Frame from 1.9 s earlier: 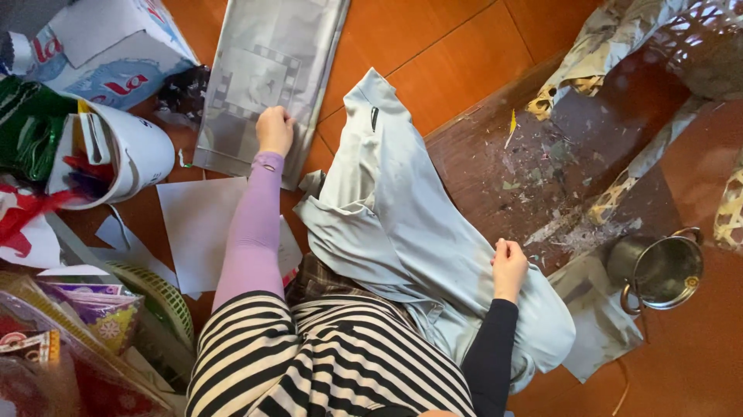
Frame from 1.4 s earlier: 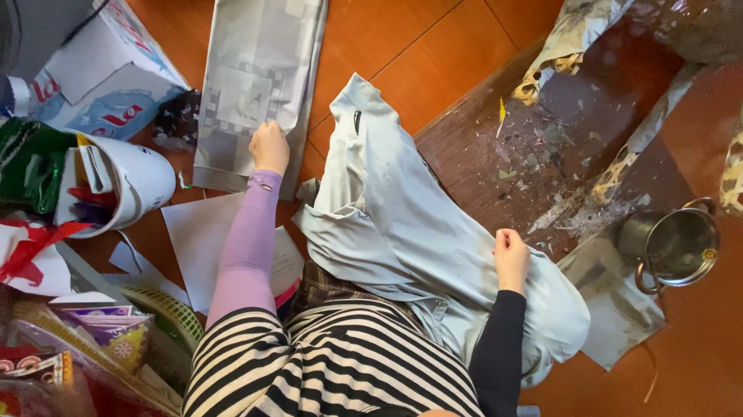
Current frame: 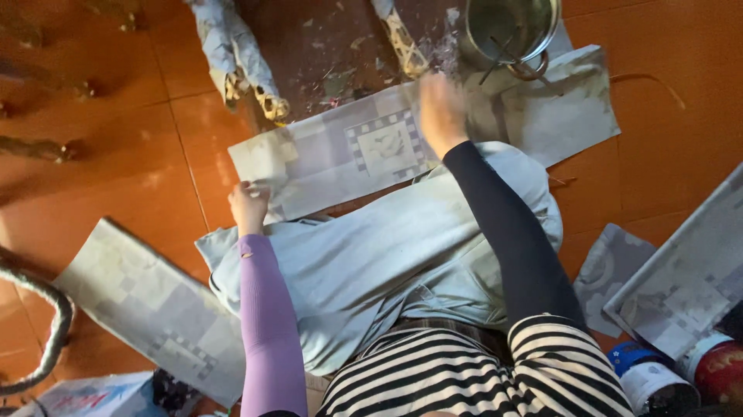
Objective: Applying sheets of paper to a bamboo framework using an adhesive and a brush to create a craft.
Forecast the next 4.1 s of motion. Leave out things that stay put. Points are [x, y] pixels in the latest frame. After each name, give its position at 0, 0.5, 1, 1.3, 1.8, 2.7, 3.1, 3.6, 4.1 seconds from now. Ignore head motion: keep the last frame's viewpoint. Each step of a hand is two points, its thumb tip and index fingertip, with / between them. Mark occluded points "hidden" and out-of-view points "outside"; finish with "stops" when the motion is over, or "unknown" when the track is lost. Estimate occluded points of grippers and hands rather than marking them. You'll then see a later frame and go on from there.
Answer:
grey patterned paper sheet: [337, 151] [347, 148] [338, 143] [324, 126] [291, 146] [289, 144] [292, 148] [302, 141] [315, 132]
long-handled glue brush: [502, 58] [519, 39] [494, 62] [434, 154] [409, 164] [295, 171] [373, 133] [385, 166] [529, 36]
left hand: [268, 185]/[258, 181] [271, 190]/[262, 193] [260, 180]/[262, 181] [258, 173]/[256, 171] [245, 189]/[231, 186] [243, 192]/[224, 188] [247, 196]/[228, 190] [239, 189]/[225, 183] [236, 182]/[226, 179]
right hand: [427, 93]/[428, 67] [540, 67]/[547, 68] [505, 95]/[502, 91] [457, 162]/[446, 155] [438, 181]/[438, 182] [356, 190]/[342, 169] [398, 149]/[408, 123] [429, 198]/[427, 173] [548, 42]/[549, 55]

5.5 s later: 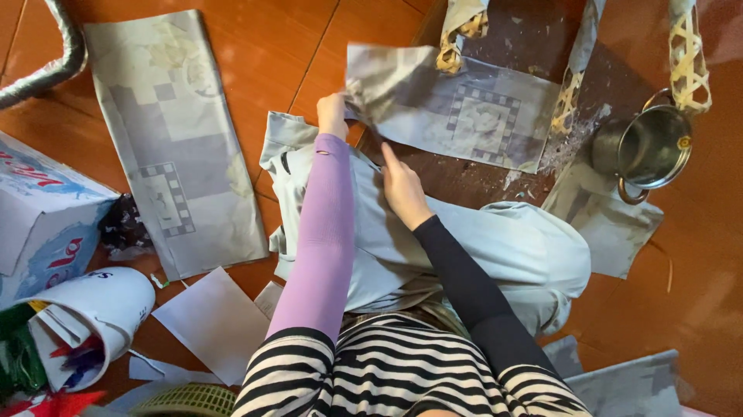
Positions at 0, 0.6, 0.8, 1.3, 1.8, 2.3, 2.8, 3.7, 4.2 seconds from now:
grey patterned paper sheet: [453, 107] [444, 108] [448, 107] [446, 106] [456, 124] stops
long-handled glue brush: [371, 125] [383, 101] [372, 150] [442, 123] [582, 154] [633, 182] [630, 219] stops
woven bamboo animal frame: [575, 29] [575, 29] [575, 29] [575, 29] [575, 29] outside outside [592, 107] [563, 105]
left hand: [342, 96]/[346, 97] [329, 94]/[334, 94] [333, 91]/[338, 93] [330, 86]/[330, 90] [315, 75]/[300, 56] [436, 23]/[446, 29] [495, 119]/[492, 91] [438, 140]/[440, 115] [426, 141]/[422, 115]
right hand: [385, 172]/[383, 143] [390, 133]/[387, 118] [389, 194]/[384, 170] [444, 162]/[442, 150] [565, 199]/[575, 185] [610, 195]/[619, 182] [637, 68]/[593, 53] [474, 168]/[484, 149] [452, 163]/[467, 142]

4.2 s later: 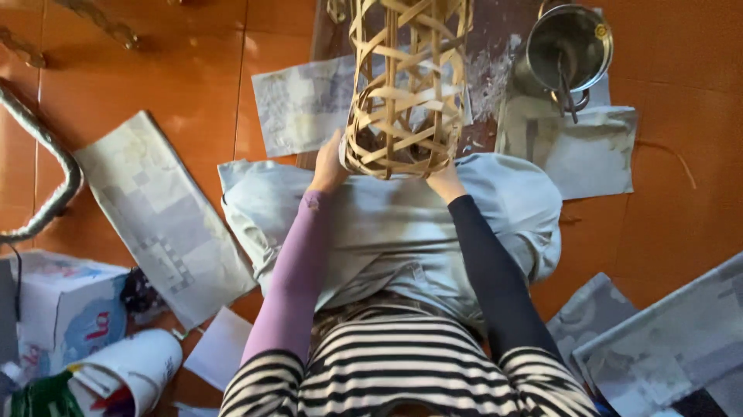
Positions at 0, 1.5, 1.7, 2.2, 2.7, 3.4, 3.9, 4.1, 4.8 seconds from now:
grey patterned paper sheet: [337, 104] [354, 146] [359, 152] [360, 141] [415, 115] [417, 158] [390, 189] [345, 217] [425, 198]
woven bamboo animal frame: [406, 75] [429, 107] [429, 107] [429, 107] [429, 107] [429, 107] [429, 107] [429, 107] [434, 153]
left hand: [366, 150]/[353, 129] [287, 158]/[265, 152] [282, 162]/[268, 169] [283, 149]/[277, 143] [271, 146]/[266, 122] [304, 115]/[327, 93] [342, 143]/[366, 127] [362, 145]/[379, 122] [406, 243]/[415, 184]
right hand: [416, 159]/[421, 135] [470, 141]/[473, 135] [483, 126]/[473, 132] [475, 139]/[461, 130] [553, 162]/[556, 129] [561, 196]/[559, 159] [548, 154]/[548, 116] [526, 163]/[529, 122] [481, 214]/[490, 170]

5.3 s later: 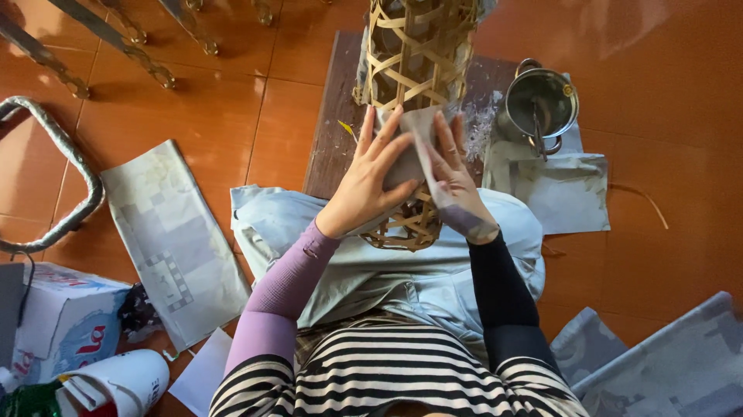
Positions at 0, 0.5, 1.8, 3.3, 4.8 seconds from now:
grey patterned paper sheet: [416, 156] [402, 175] [387, 120] [355, 72] [379, 109]
woven bamboo animal frame: [418, 87] [421, 98] [380, 79] [217, 51] [377, 33]
left hand: [413, 184]/[414, 136] [412, 138]/[360, 67] [363, 78]/[356, 65] [289, 92]/[278, 74] [356, 62]/[359, 49]
right hand: [430, 171]/[416, 139] [404, 191]/[399, 155] [442, 180]/[442, 171] [410, 153]/[407, 159] [459, 165]/[457, 153]

